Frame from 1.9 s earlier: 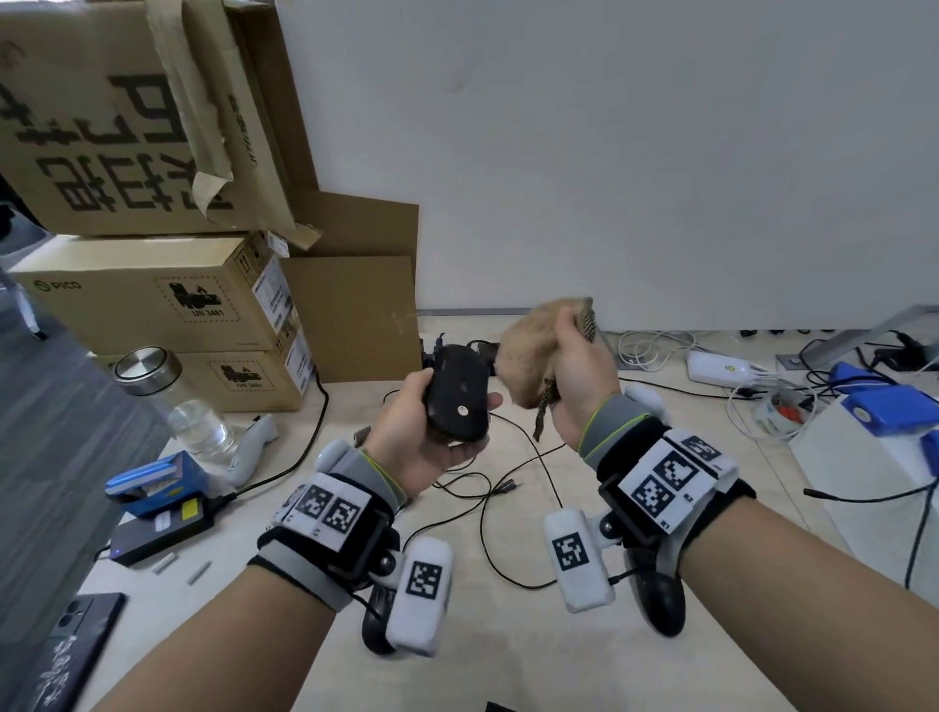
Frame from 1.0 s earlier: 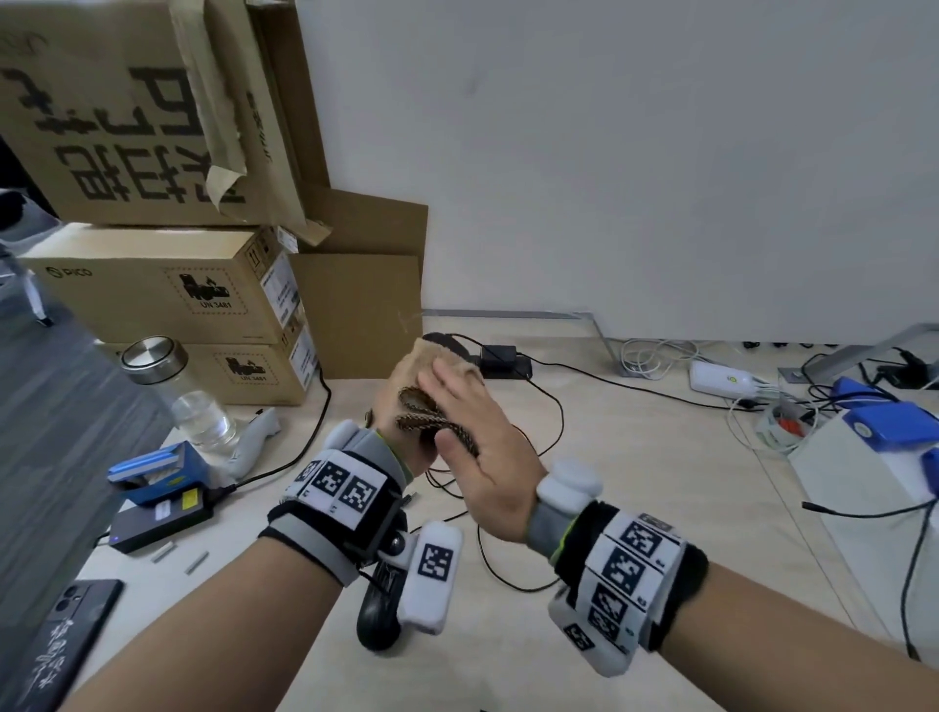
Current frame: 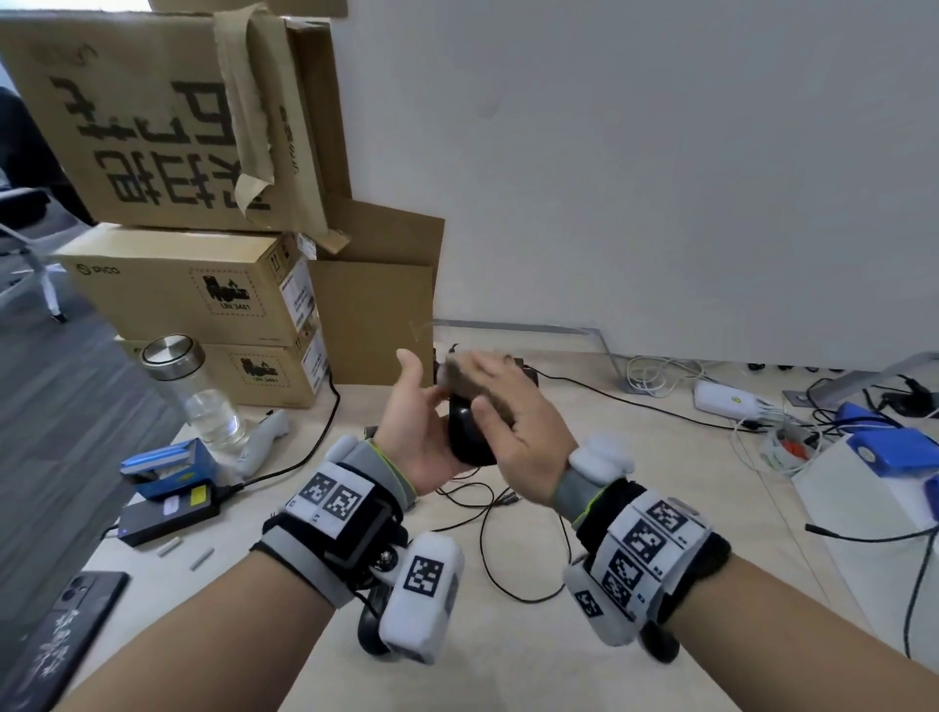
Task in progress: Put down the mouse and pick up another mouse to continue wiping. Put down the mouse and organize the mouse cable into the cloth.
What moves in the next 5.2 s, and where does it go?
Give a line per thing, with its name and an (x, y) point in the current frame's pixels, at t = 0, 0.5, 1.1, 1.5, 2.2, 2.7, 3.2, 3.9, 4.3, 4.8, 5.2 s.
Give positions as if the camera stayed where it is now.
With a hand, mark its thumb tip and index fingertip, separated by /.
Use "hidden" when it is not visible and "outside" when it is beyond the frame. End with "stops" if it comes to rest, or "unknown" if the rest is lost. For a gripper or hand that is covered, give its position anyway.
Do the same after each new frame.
black wired mouse: (467, 426) (455, 436) (468, 404) (471, 395) (504, 471) (508, 532) (499, 608) (544, 615) stops
brown cloth: (458, 374) (461, 374) (475, 376) (539, 416) (538, 466) (549, 469) (593, 403) (573, 458) (623, 418) (653, 381) (612, 435)
left hand: (409, 343)/(496, 376) (417, 341)/(511, 368) (495, 422)/(505, 412) (474, 425)/(476, 410) (518, 484)/(512, 459) (502, 546)/(500, 536) (505, 620)/(478, 623) (562, 523)/(538, 490) (529, 511)/(530, 532) (509, 528)/(504, 527) (614, 469)/(616, 472)
right hand: (474, 397)/(455, 369) (467, 398)/(444, 373) (482, 400)/(462, 387) (568, 395)/(534, 392) (539, 424)/(503, 443) (557, 437)/(539, 462) (613, 365)/(597, 387) (586, 422)/(560, 434) (639, 377)/(625, 396) (675, 339)/(655, 356) (628, 397)/(606, 416)

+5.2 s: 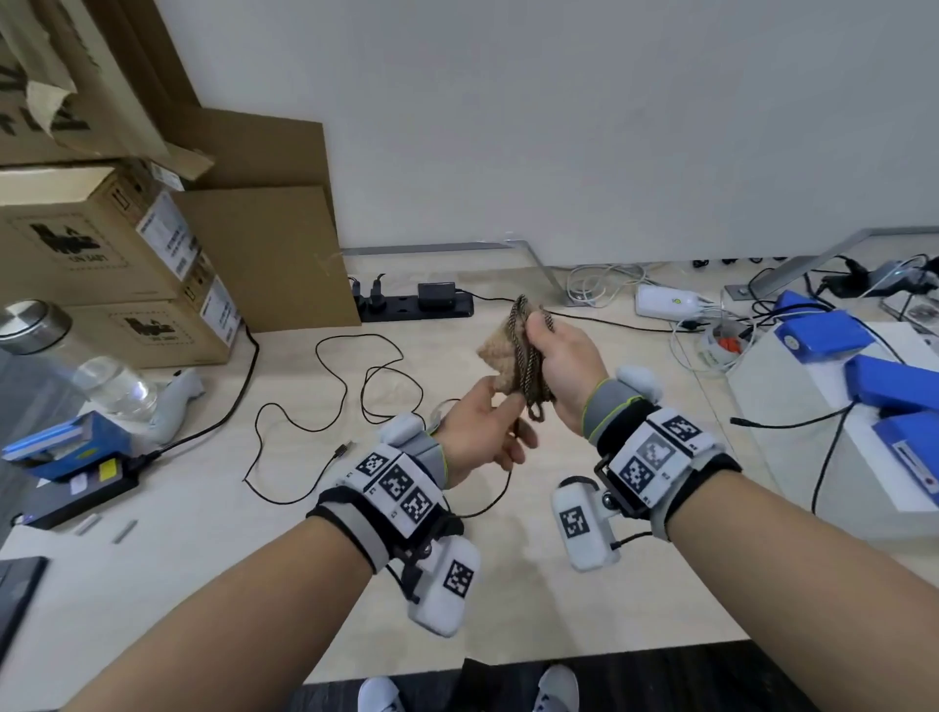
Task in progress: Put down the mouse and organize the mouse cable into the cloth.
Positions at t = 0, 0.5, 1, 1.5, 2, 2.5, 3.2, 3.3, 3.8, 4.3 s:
brown cloth: (514, 357) (535, 319) (507, 339) (534, 309) (500, 353) (528, 348) (521, 343) (537, 339) (490, 374) (484, 396)
left hand: (519, 392)/(523, 394) (424, 465)/(414, 478) (508, 369)/(509, 380) (422, 477)/(407, 475) (495, 399)/(495, 385) (462, 439)/(444, 456) (483, 408)/(466, 437) (454, 442)/(426, 466) (469, 385)/(462, 384) (470, 376)/(456, 377)
right hand: (528, 314)/(506, 337) (552, 267)/(536, 306) (514, 300)/(504, 333) (547, 256)/(530, 297) (500, 319)/(496, 337) (528, 308)/(529, 335) (529, 307)/(522, 332) (547, 299)/(540, 322) (491, 346)/(483, 363) (478, 345)/(448, 365)

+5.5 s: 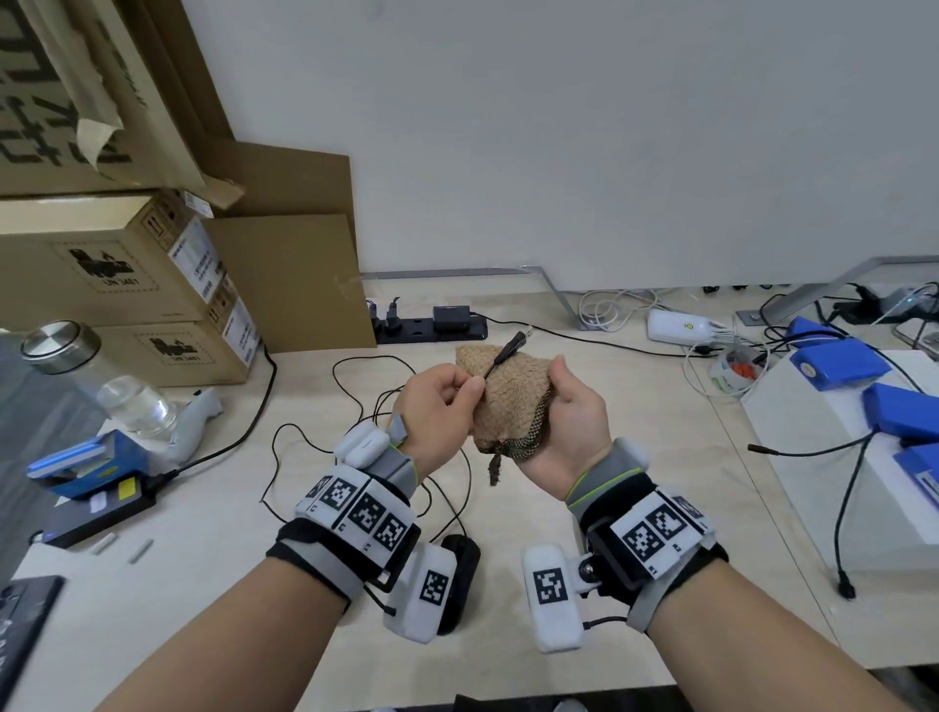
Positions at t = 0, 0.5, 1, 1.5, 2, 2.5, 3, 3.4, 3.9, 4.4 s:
brown cloth: (509, 399) (508, 392) (509, 396) (511, 384) (536, 373) (498, 404) (542, 375) (504, 389) (534, 372) (498, 388)
left hand: (477, 377)/(478, 401) (496, 387)/(491, 412) (481, 370)/(494, 395) (496, 374)/(491, 400) (483, 366)/(491, 393) (482, 381)/(486, 366) (487, 375)/(470, 389) (486, 365)/(474, 396) (489, 379)/(492, 400) (473, 379)/(471, 398)
right hand: (554, 358)/(486, 364) (516, 352)/(494, 364) (523, 349)/(489, 368) (515, 344)/(496, 355) (556, 332)/(519, 344) (490, 352)/(489, 375) (557, 328)/(521, 346) (503, 352)/(480, 372) (544, 323)/(519, 339) (493, 349)/(475, 358)

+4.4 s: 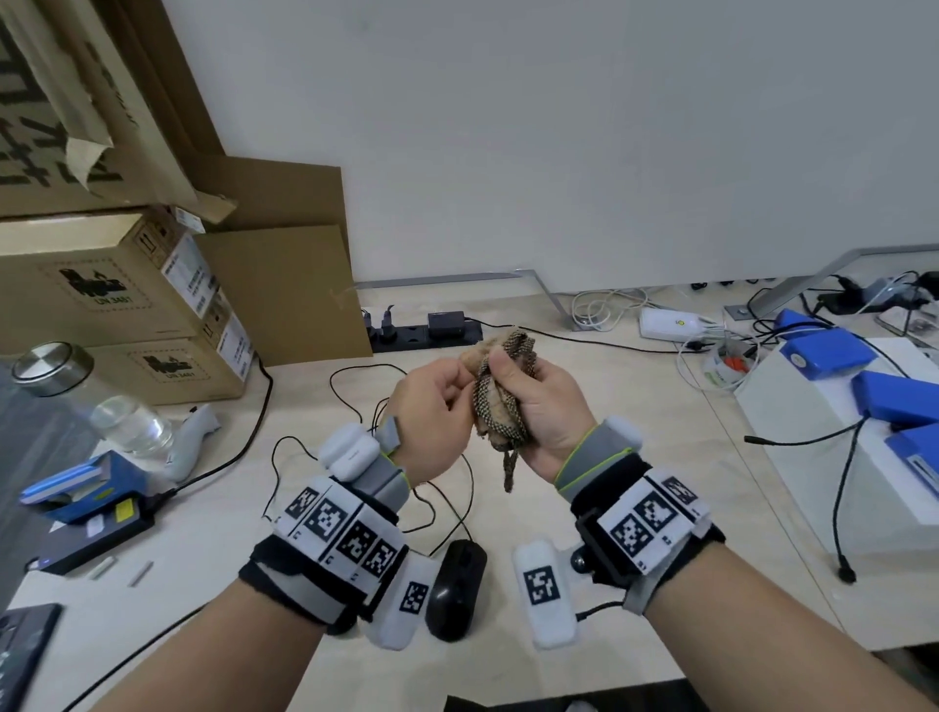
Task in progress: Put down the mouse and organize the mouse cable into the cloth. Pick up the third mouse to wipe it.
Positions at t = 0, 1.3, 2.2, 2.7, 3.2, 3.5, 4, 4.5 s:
black wired mouse: (456, 589) (456, 589) (456, 589) (470, 567) (542, 536) (627, 511) (596, 500) (596, 500)
brown cloth: (500, 391) (484, 385) (508, 393) (579, 485) (636, 506) (667, 516) (653, 501) (496, 496)
black wired mouse: (340, 625) (340, 625) (340, 625) (340, 625) (340, 625) (340, 625) (340, 625) (348, 585)
left hand: (476, 383)/(474, 402) (469, 386)/(461, 403) (450, 408)/(451, 435) (497, 605)/(448, 564) (552, 562)/(524, 537) (634, 533)/(614, 512) (591, 483)/(546, 475) (349, 526)/(326, 517)
right hand: (495, 352)/(476, 362) (486, 346)/(464, 367) (512, 357)/(493, 364) (551, 501)/(579, 493) (605, 534)/(650, 535) (642, 487)/(659, 509) (637, 472)/(655, 477) (517, 449)/(481, 466)

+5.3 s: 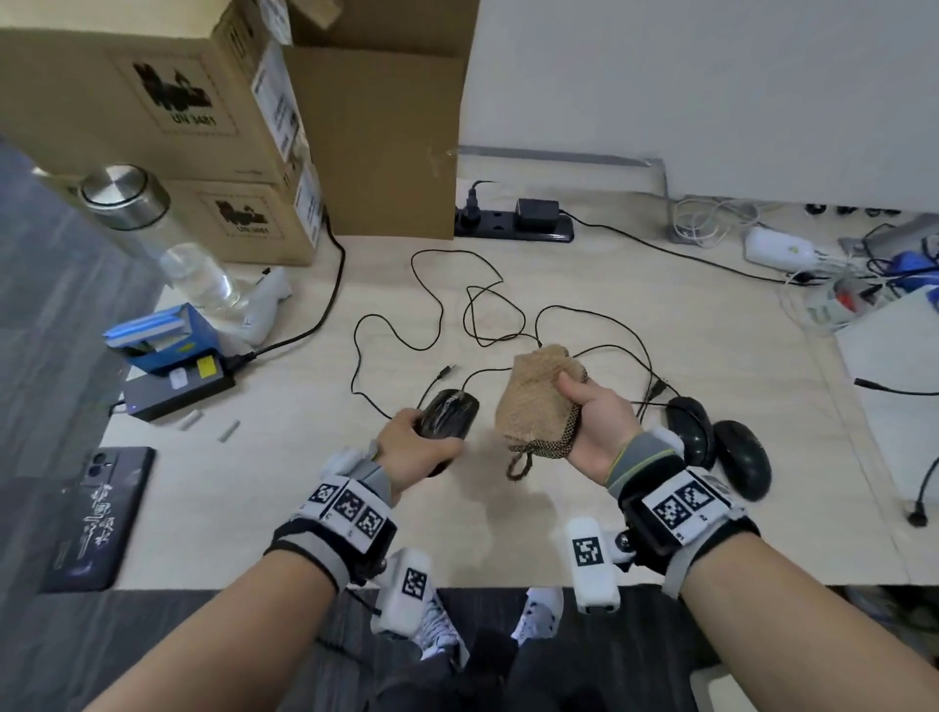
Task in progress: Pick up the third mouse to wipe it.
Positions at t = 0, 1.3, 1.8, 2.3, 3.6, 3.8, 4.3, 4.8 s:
brown cloth: (537, 404) (534, 307) (587, 310) (520, 301) (527, 290) (594, 285) (524, 280) (543, 274)
black wired mouse: (445, 423) (507, 362) (531, 340) (508, 351) (504, 325) (519, 308) (491, 326) (526, 309)
left hand: (468, 445)/(442, 429) (438, 293)/(536, 313) (448, 277)/(546, 300) (451, 259)/(551, 291) (534, 338)/(528, 337) (542, 332)/(525, 314) (446, 256)/(518, 280) (504, 277)/(521, 268)
right hand: (558, 380)/(540, 365) (560, 305)/(526, 304) (609, 268)/(577, 281) (533, 329)/(507, 292) (551, 286)/(522, 281) (629, 244)/(609, 254) (523, 322)/(487, 296) (572, 245)/(541, 237)

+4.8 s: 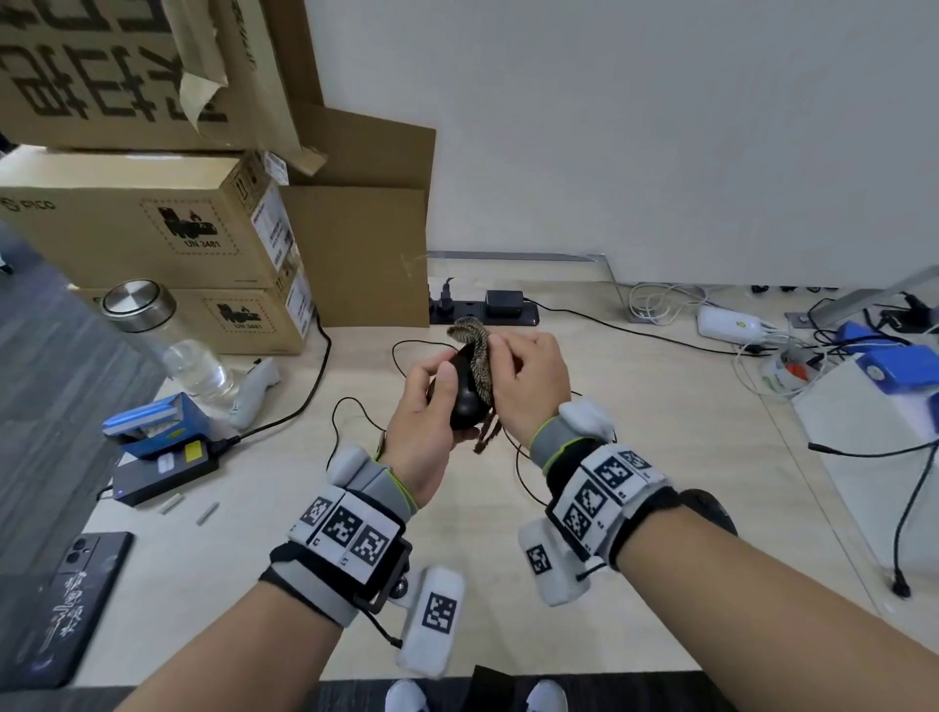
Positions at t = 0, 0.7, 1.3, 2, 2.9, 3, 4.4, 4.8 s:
brown cloth: (477, 360) (506, 345) (520, 349) (476, 357) (518, 345) (528, 332) (506, 384) (518, 372)
black wired mouse: (465, 391) (478, 384) (485, 370) (465, 408) (473, 384) (474, 382) (468, 398) (474, 393)
left hand: (441, 364)/(458, 356) (464, 371)/(488, 373) (462, 356)/(483, 352) (424, 340)/(484, 350) (453, 356)/(466, 344) (462, 364)/(464, 343) (483, 362)/(485, 366) (485, 372)/(483, 365)
right hand: (495, 336)/(476, 329) (521, 329)/(509, 335) (528, 351)/(511, 334) (482, 346)/(473, 331) (534, 312)/(522, 310) (546, 300)/(533, 296) (496, 362)/(507, 334) (522, 333)/(511, 337)

